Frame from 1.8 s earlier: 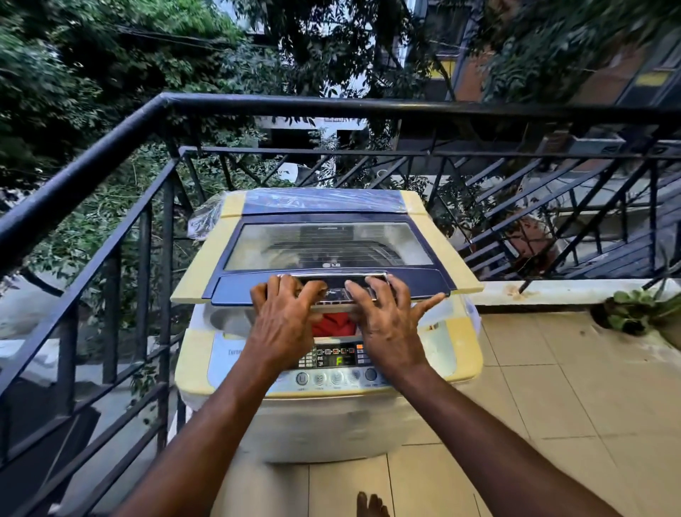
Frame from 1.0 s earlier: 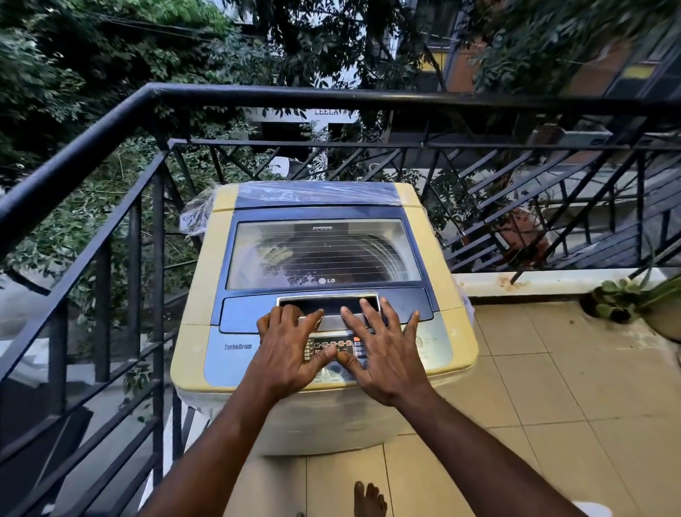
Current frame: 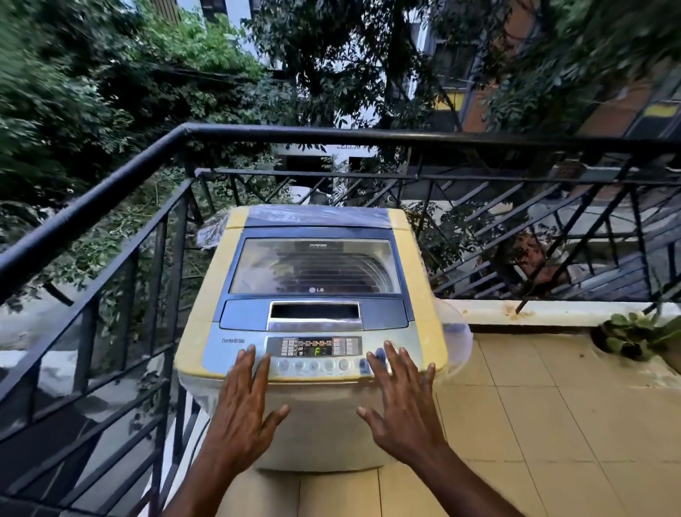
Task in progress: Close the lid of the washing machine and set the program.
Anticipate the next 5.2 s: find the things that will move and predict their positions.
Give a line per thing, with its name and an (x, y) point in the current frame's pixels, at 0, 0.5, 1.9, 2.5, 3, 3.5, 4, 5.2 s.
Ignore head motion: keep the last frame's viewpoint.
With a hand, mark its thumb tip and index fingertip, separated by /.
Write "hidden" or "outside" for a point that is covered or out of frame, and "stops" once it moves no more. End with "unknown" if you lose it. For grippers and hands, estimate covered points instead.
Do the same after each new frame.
left hand: (286, 401)/(264, 359) (258, 404)/(247, 355) (276, 416)/(263, 361) (275, 416)/(265, 361) (275, 417)/(265, 363) (278, 421)/(267, 364) (273, 417)/(261, 362) (260, 406)/(249, 358)
right hand: (360, 407)/(372, 352) (360, 415)/(377, 360) (356, 408)/(361, 360) (351, 408)/(362, 360) (355, 410)/(362, 360) (354, 408)/(363, 359) (367, 404)/(385, 352) (367, 405)/(382, 354)

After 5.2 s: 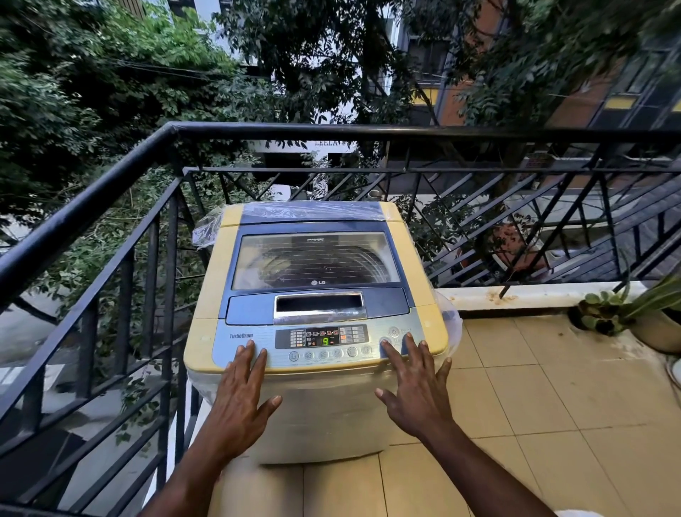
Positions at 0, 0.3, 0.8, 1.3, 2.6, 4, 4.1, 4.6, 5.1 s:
left hand: (278, 394)/(261, 350) (279, 394)/(261, 350) (280, 393)/(262, 350) (282, 402)/(261, 351) (284, 408)/(261, 351) stops
right hand: (377, 387)/(388, 339) (377, 389)/(388, 338) (373, 394)/(388, 338) (371, 402)/(396, 335) (373, 406)/(398, 336) stops

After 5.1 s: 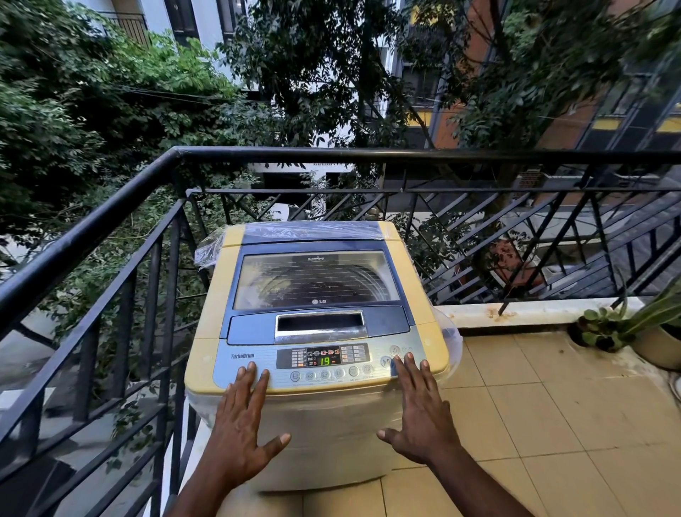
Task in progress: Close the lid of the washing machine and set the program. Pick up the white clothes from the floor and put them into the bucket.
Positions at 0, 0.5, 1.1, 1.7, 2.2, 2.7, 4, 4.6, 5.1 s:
left hand: (289, 432)/(263, 372) (289, 432)/(264, 373) (283, 416)/(264, 367) (338, 347)/(328, 317) (473, 337)/(463, 302) (671, 414)/(665, 360) outside outside outside
right hand: (374, 429)/(399, 354) (373, 429)/(399, 354) (373, 423)/(400, 353) (395, 372)/(427, 317) (490, 378)/(563, 336) (652, 445)/outside outside outside outside

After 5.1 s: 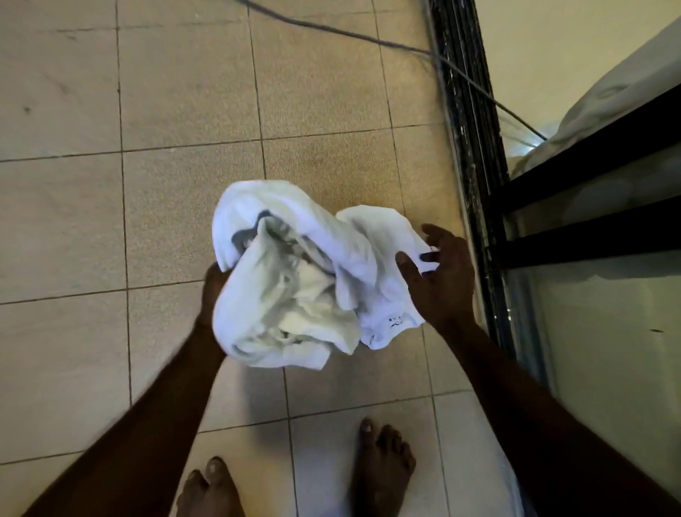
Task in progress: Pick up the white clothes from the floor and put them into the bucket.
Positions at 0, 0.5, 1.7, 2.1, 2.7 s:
left hand: (259, 267)/(266, 270) (292, 291)/(276, 267) unknown
right hand: (394, 260)/(424, 236) (363, 279)/(385, 265) unknown

